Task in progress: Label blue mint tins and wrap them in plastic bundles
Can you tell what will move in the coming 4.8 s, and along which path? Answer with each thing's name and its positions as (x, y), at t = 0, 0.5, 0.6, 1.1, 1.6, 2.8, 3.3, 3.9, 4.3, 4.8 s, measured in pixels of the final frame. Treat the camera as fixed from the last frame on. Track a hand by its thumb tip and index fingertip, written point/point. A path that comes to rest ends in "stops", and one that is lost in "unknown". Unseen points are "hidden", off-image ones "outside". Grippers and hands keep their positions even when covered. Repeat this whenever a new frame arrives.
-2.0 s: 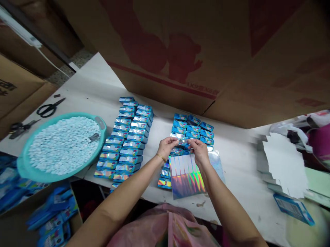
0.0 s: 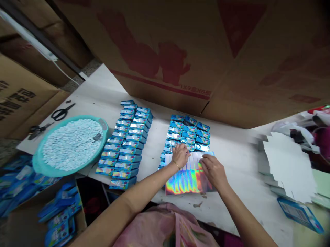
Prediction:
holographic sticker sheet: (190, 173) (184, 169) (184, 169) (184, 169) (184, 169) (186, 167) (185, 165) (180, 166) stops
holographic label strip: (202, 165) (180, 139) (175, 136) (172, 123) (174, 124) hidden hidden hidden hidden hidden
holographic label strip: hidden hidden hidden hidden hidden hidden (203, 154) (175, 122) (173, 116) (174, 117)
left hand: (191, 155)/(189, 155) (175, 140)/(175, 138) (171, 137)/(171, 134) (168, 123)/(167, 119) (164, 132)/(169, 126) (189, 150)/(188, 148) (189, 150)/(189, 148) (171, 122)/(170, 119) (169, 115)/(168, 113) (165, 124)/(169, 118)
right hand: (203, 161)/(200, 161) (185, 136)/(186, 138) (181, 133)/(181, 135) (178, 122)/(177, 124) (181, 128)/(176, 124) (200, 149)/(198, 144) (203, 150)/(200, 152) (180, 120)/(180, 122) (178, 115)/(178, 116) (180, 120)/(177, 117)

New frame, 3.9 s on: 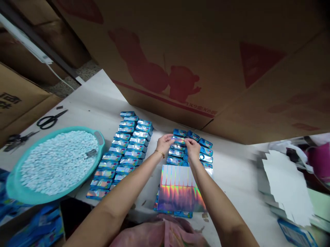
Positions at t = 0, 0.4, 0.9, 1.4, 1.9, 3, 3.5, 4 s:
holographic sticker sheet: (183, 189) (183, 189) (183, 189) (189, 191) (193, 211) (219, 242) (223, 220) (223, 220)
holographic label strip: (179, 139) (176, 131) (177, 132) hidden hidden hidden hidden hidden
holographic label strip: hidden hidden hidden hidden hidden (247, 236) (239, 233) (206, 240)
left hand: (175, 140)/(174, 135) (172, 130)/(170, 127) (167, 138)/(171, 132) (165, 186)/(162, 173) (200, 202)/(194, 190) (233, 223)/(229, 225) (233, 234)/(227, 219) (179, 198)/(179, 184)
right hand: (186, 139)/(185, 140) (182, 131)/(181, 131) (183, 136)/(180, 132) (211, 188)/(214, 185) (218, 204)/(218, 204) outside (256, 245)/(251, 237) (212, 246)/(210, 238)

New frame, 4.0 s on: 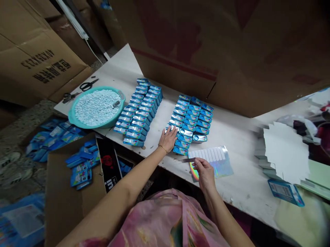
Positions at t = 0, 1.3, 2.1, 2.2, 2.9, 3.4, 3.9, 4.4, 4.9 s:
row of blue mint tins: (176, 120) (156, 117) (158, 115) stops
holographic label strip: (192, 161) (200, 163) (185, 152) (183, 152) (178, 150) stops
left hand: (176, 138)/(178, 129) (185, 104)/(187, 98) (183, 153)/(182, 148) (181, 154)/(179, 149) (173, 147)/(173, 143) (170, 151)/(175, 145) (204, 168)/(206, 160) (212, 151)/(211, 153) (211, 152)/(211, 154)
right hand: (196, 160)/(195, 160) (208, 161)/(207, 162) (192, 152)/(192, 152) (189, 153)/(189, 153) (184, 151)/(182, 152) (183, 157)/(180, 150) (218, 152)/(217, 143) (224, 153)/(218, 149) (234, 162)/(229, 159)

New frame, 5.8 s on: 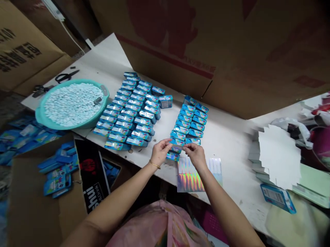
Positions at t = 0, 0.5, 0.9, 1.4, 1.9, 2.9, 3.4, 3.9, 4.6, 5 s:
holographic sticker sheet: (200, 174) (200, 174) (200, 174) (200, 174) (199, 174) (226, 185) (221, 215) (189, 194) (217, 185) (215, 179)
holographic label strip: (177, 146) (170, 148) (170, 148) (170, 148) (174, 149) stops
left hand: (173, 145)/(173, 140) (164, 144)/(164, 138) (164, 144)/(164, 138) (162, 148)/(167, 143) (178, 175)/(176, 170) (194, 183)/(196, 169) (194, 208)/(198, 202) (174, 165)/(173, 164) (202, 161)/(200, 162) (195, 158)/(194, 156)
right hand: (184, 147)/(184, 148) (175, 148)/(175, 147) (175, 148)/(175, 146) (175, 153)/(171, 148) (219, 175)/(222, 175) (270, 200)/(268, 188) (199, 201)/(192, 192) (242, 192)/(235, 192) (202, 167)/(197, 160) (215, 169)/(211, 168)

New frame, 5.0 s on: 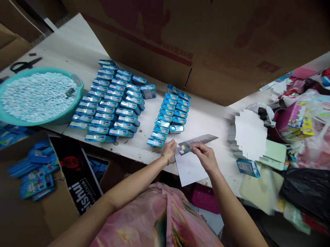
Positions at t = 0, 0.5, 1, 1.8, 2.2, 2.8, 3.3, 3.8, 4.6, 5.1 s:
holographic sticker sheet: (195, 158) (194, 157) (194, 157) (194, 157) (189, 155) (203, 156) (202, 155) (197, 152) (197, 152) (194, 152)
holographic label strip: (186, 148) (169, 137) (156, 135) (157, 131) (159, 131) stops
holographic label strip: hidden hidden hidden hidden hidden hidden (193, 148) (175, 134) (159, 123) (161, 123)
left hand: (178, 143)/(177, 141) (163, 137)/(161, 132) (148, 129)/(149, 130) (151, 132)/(153, 129) (165, 135)/(169, 133) (190, 146)/(186, 149) (185, 143)/(184, 146) (171, 139)/(169, 132) (154, 122)/(155, 123) (171, 133)/(174, 131)
right hand: (193, 148)/(190, 148) (173, 138)/(173, 136) (158, 132)/(160, 132) (163, 134)/(161, 129) (194, 142)/(190, 140) (196, 149)/(193, 142) (197, 151)/(194, 149) (178, 134)/(178, 136) (163, 122)/(164, 122) (195, 134)/(192, 131)

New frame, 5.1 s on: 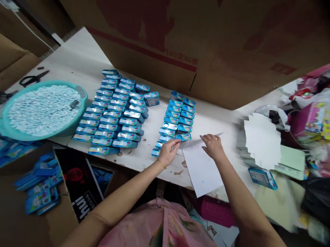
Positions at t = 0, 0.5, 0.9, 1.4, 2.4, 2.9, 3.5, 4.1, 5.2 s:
holographic sticker sheet: (204, 163) (209, 171) (210, 171) (207, 170) (206, 168) (205, 170) (218, 171) (214, 168) (202, 161)
holographic label strip: hidden hidden (197, 154) (196, 150) (167, 126) stops
holographic label strip: hidden hidden hidden hidden hidden hidden hidden (206, 159) (167, 119)
left hand: (178, 143)/(181, 141) (197, 154)/(194, 153) (198, 152)/(196, 153) (187, 150)/(188, 146) (158, 125)/(159, 121) (190, 142)/(192, 140) (201, 158)/(203, 155) (198, 150)/(197, 147) (161, 117)/(162, 113)
right hand: (203, 142)/(200, 139) (209, 162)/(204, 156) (202, 155)/(198, 151) (204, 151)/(202, 153) (172, 126)/(171, 124) (205, 150)/(201, 146) (205, 158)/(201, 150) (211, 159)/(207, 158) (173, 118)/(172, 120)

